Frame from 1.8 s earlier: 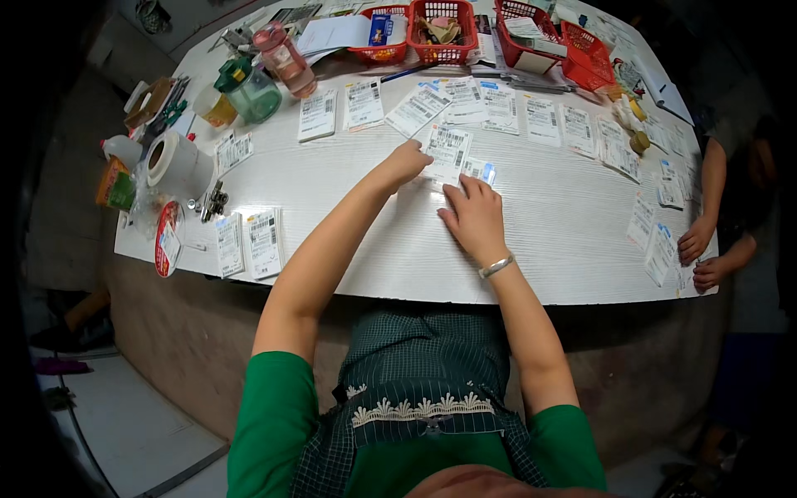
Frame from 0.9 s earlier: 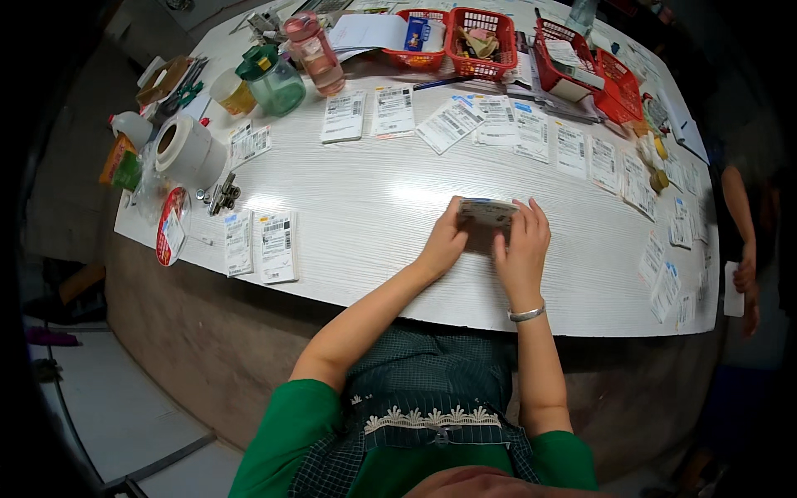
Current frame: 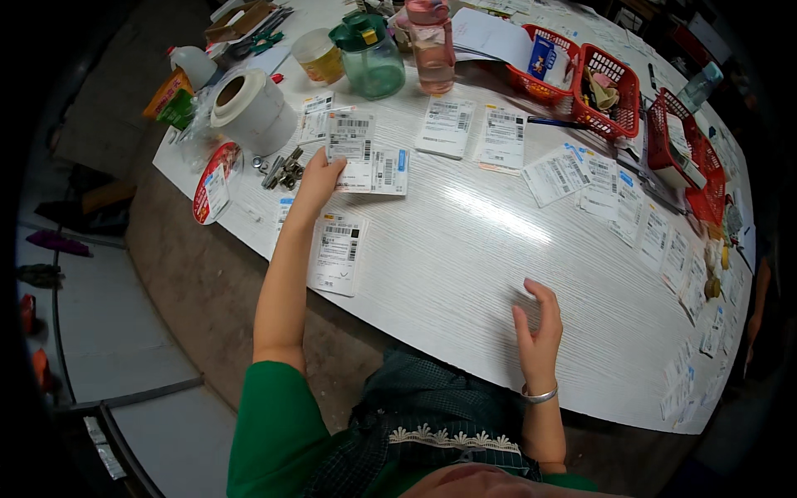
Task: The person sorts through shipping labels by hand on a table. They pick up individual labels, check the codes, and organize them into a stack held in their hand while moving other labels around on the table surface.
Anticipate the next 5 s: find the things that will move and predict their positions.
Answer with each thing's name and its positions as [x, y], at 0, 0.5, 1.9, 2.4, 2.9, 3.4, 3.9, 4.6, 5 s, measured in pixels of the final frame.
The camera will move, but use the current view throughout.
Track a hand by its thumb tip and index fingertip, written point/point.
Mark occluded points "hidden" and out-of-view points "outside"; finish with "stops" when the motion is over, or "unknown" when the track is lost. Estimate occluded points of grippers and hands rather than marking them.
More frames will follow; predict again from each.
thick label stack with yellow logo: [336, 254] [336, 254] [369, 238] [408, 282] [256, 206] [253, 212] stops
stack of mixed blue and orange logo labels: [284, 218] [284, 218] [284, 218] [284, 218] [284, 218] [299, 227] [378, 270] [529, 368] [513, 355]
shipping label with blue logo: hidden hidden hidden hidden hidden hidden hidden [527, 361] [513, 352]
left hand: [346, 158]/[345, 155] [336, 170]/[318, 161] [361, 235]/[344, 208] [392, 287]/[392, 268] [256, 206]/[253, 196] [308, 228]/[288, 219] [359, 269]/[357, 257] [506, 384]/[515, 376] [503, 384]/[510, 368]
right hand: [519, 308]/[530, 285] [516, 333]/[525, 309] [501, 394]/[507, 376] [474, 375]/[475, 356] [489, 369]/[492, 351] [489, 375]/[492, 356] [499, 386]/[506, 370] [539, 385]/[532, 381] [535, 386]/[538, 379]

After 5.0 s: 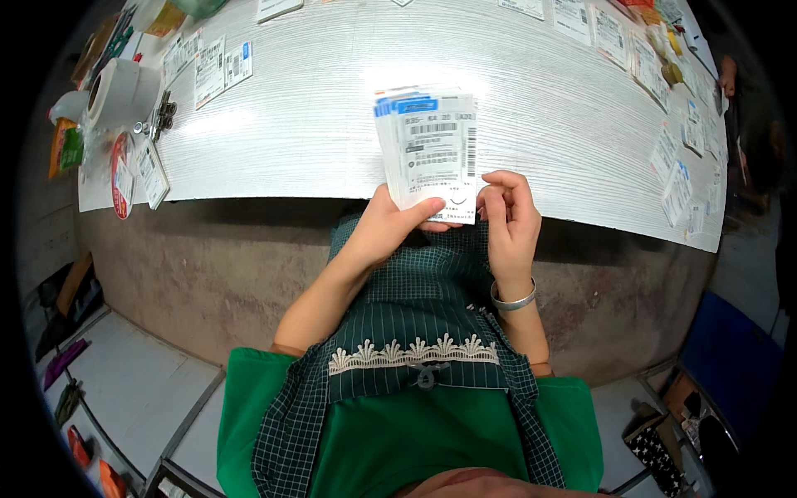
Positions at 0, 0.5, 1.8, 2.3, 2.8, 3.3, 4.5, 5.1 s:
stack of mixed blue and orange logo labels: [431, 154] [397, 152] [379, 143] [368, 143] [368, 147] [362, 138] [319, 127] [295, 126]
shipping label with blue logo: [438, 158] [455, 165] [537, 146] stops
shipping label with blue logo: hidden hidden [419, 152] [417, 152] [442, 145] [440, 147] [465, 107] [467, 95]
left hand: [442, 200]/[446, 181] [426, 196]/[436, 181] [429, 198]/[424, 174] [431, 198]/[425, 175] [413, 192]/[416, 170] [408, 187]/[415, 169] [344, 165]/[340, 149] [319, 154]/[316, 146]
right hand: [485, 191]/[487, 181] [472, 195]/[483, 204] [453, 188]/[465, 172] [456, 187]/[467, 180] [475, 173]/[479, 173] [474, 169]/[480, 165] [472, 142]/[484, 156] [651, 49]/[659, 49]

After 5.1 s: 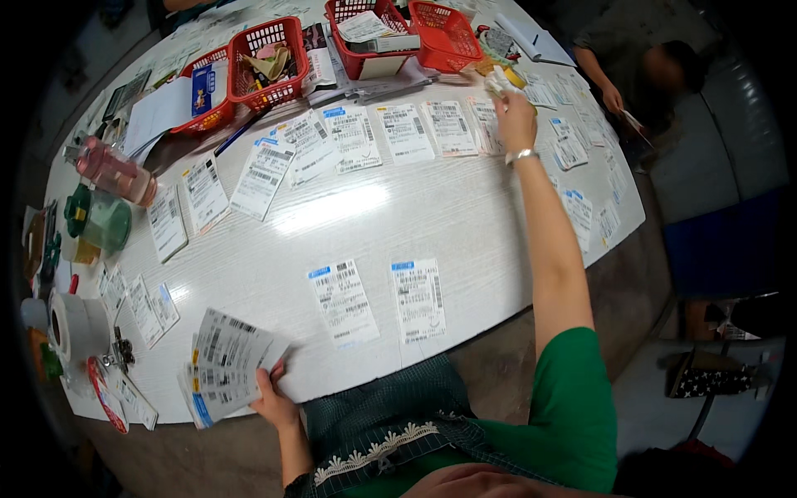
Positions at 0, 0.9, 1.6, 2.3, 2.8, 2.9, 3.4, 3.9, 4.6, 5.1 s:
stack of mixed blue and orange logo labels: [230, 366] [233, 378] [280, 353] [307, 354] [309, 355] [308, 356] [263, 368] [247, 365] [252, 376] [260, 365]
shipping label with blue logo: [418, 299] [418, 299] [418, 299] [418, 299] [418, 299] [418, 299] [418, 299] [389, 291] [371, 311] [371, 311]
shipping label with yellow logo: hidden hidden hidden [360, 351] [359, 360] [360, 361] [292, 363] [274, 360] [289, 369] [308, 348]
shipping label with yellow logo: hidden hidden hidden [309, 352] [314, 355] [314, 357] [252, 377] [236, 374] [254, 373] [268, 363]
left hand: [258, 371]/[252, 361] [259, 376]/[256, 368] [312, 376]/[307, 362] [334, 382]/[331, 363] [347, 385]/[343, 367] [347, 386]/[343, 367] [288, 393]/[283, 378] [275, 391]/[270, 375] [296, 392]/[291, 376] [299, 387]/[295, 368]
right hand: [488, 108]/[495, 100] [499, 73]/[503, 74] [399, 327]/[402, 329] [381, 365]/[381, 364] [383, 368]/[384, 369] [385, 368]/[386, 371] [372, 386]/[370, 383] [392, 336]/[393, 309] [340, 369]/[345, 370] [347, 351]/[360, 353]

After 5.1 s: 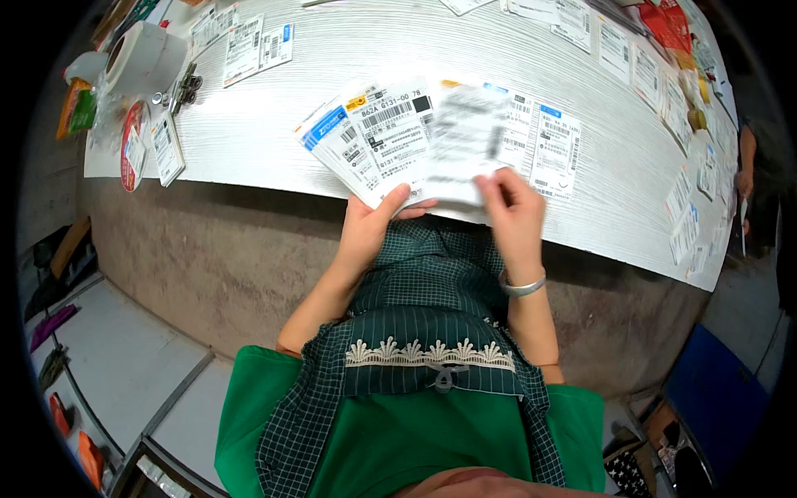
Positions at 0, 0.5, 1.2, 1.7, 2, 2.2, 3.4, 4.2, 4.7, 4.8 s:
stack of mixed blue and orange logo labels: [374, 141] [355, 137] [316, 142] [324, 145] [300, 147] [271, 163] [410, 146] [410, 155] [413, 151] [425, 155]
shipping label with yellow logo: [466, 143] [509, 127] stops
shipping label with yellow logo: [396, 137] [423, 140] [450, 99] hidden hidden hidden hidden hidden hidden hidden
shipping label with yellow logo: hidden hidden [389, 131] [449, 92] stops
shipping label with blue logo: hidden hidden [318, 143] [376, 141] [390, 91] [373, 99] hidden hidden hidden hidden
shipping label with blue logo: hidden hidden hidden hidden [316, 144] [326, 147] [363, 96] stops
shipping label with blue logo: hidden hidden hidden hidden hidden hidden [474, 173] [575, 170] [610, 176] [608, 175]
shipping label with blue logo: hidden hidden hidden hidden hidden hidden hidden [417, 160] [423, 154] [449, 165]
left hand: [407, 186]/[409, 168] [415, 185]/[407, 159] [368, 173]/[367, 153] [383, 179]/[375, 152] [345, 178]/[345, 157] [332, 181]/[328, 159] [469, 216]/[462, 175] [432, 197]/[440, 179] [439, 199]/[441, 178] [457, 209]/[456, 182]
right hand: [486, 179]/[495, 192] [455, 176]/[469, 182] [420, 153]/[440, 163] [407, 156]/[427, 158] [408, 118]/[427, 128] [377, 138]/[397, 137] [500, 205]/[509, 210] [578, 201]/[573, 221] [618, 198]/[621, 211] [618, 198]/[623, 209]

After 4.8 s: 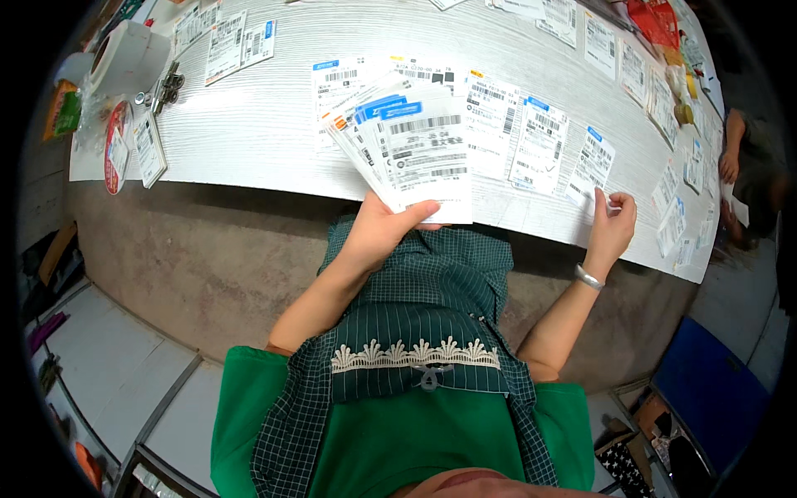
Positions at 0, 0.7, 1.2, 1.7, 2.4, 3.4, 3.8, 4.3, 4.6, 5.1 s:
stack of mixed blue and orange logo labels: [401, 152] [367, 134] [403, 142] [401, 142] [531, 133] [586, 161] [579, 152] [586, 159] [565, 145] [457, 119]
shipping label with blue logo: [427, 162] [587, 168] stops
shipping label with blue logo: hidden [377, 136] [464, 170] [479, 166] [614, 193] [629, 181] [629, 181] [629, 181] hidden hidden
shipping label with blue logo: hidden hidden hidden [432, 134] [580, 180] [635, 197] [640, 203] hidden hidden hidden
shipping label with blue logo: hidden hidden hidden hidden [533, 137] [594, 174] [610, 196] [623, 201] stops
shipping label with blue logo: hidden hidden hidden hidden hidden hidden [588, 160] [595, 170] [598, 190] [589, 172]
shipping label with blue logo: hidden hidden hidden hidden hidden hidden hidden hidden [594, 154] [482, 126]
left hand: [435, 206]/[433, 178] [407, 183]/[411, 168] [458, 212]/[455, 180] [437, 194]/[440, 176] [555, 205]/[552, 188] [595, 209]/[591, 199] [598, 212]/[592, 199] [595, 210]/[590, 197] [587, 212]/[584, 195] [484, 167]/[483, 154]
right hand: [601, 190]/[607, 201] [587, 197]/[582, 206] [490, 203]/[503, 207] [502, 198]/[505, 204] [626, 217]/[626, 228] [625, 222]/[627, 228] [621, 224]/[623, 236] [623, 219]/[626, 236] [604, 218]/[609, 226] [593, 198]/[589, 208]

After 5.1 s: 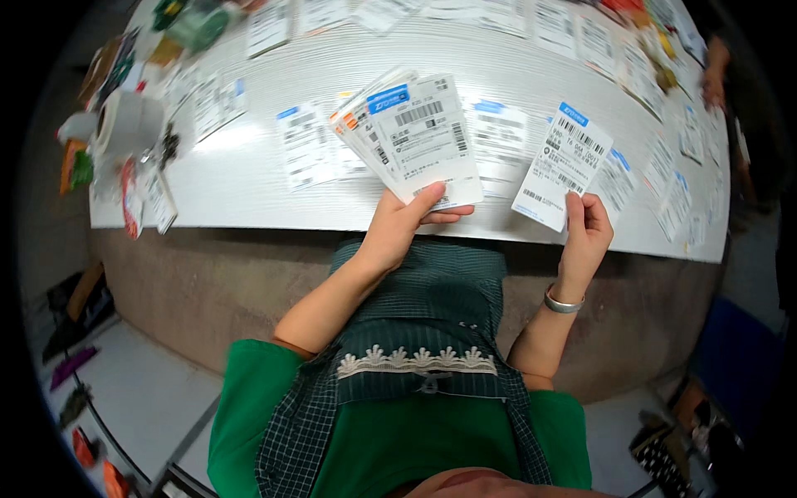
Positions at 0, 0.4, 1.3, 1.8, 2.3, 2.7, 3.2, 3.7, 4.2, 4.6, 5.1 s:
stack of mixed blue and orange logo labels: [411, 139] [206, 224] [222, 218] [205, 238] [196, 248] [191, 249] [185, 274] [196, 249] [225, 219] [213, 207] [243, 171]
shipping label with blue logo: [563, 167] [286, 168] hidden hidden hidden hidden hidden hidden hidden hidden hidden
shipping label with blue logo: [427, 143] [215, 220] [268, 151] [254, 147] [254, 147] [254, 147] [254, 147] [254, 147] [254, 147] [254, 147] hidden
shipping label with blue logo: hidden hidden [230, 207] [219, 211] [223, 177] [206, 168] stops
shipping label with blue logo: hidden hidden hidden [197, 234] [198, 232] [194, 211] [184, 211] [181, 192] stops
shipping label with orange logo: hidden hidden hidden hidden hidden [184, 243] [180, 268] [199, 226] [254, 170] [307, 57] [270, 75]
shipping label with orange logo: hidden hidden hidden hidden hidden hidden hidden hidden [239, 201] [227, 195] [285, 148]
left hand: [441, 182]/[446, 169] [245, 234]/[243, 218] [252, 227]/[251, 209] [237, 238]/[232, 221] [222, 246]/[221, 231] [215, 248]/[217, 232] [205, 273]/[208, 259] [221, 250]/[220, 233] [252, 234]/[248, 216] [247, 224]/[241, 209] [289, 184]/[280, 163]
right hand: [571, 194]/[569, 206] [311, 175]/[329, 180] [281, 160]/[299, 158] [239, 209]/[252, 200] [239, 174]/[254, 167] [216, 206]/[234, 200] [203, 202]/[216, 192] [227, 223]/[238, 219] [294, 176]/[307, 184] [326, 64]/[341, 72] [308, 142]/[317, 143]

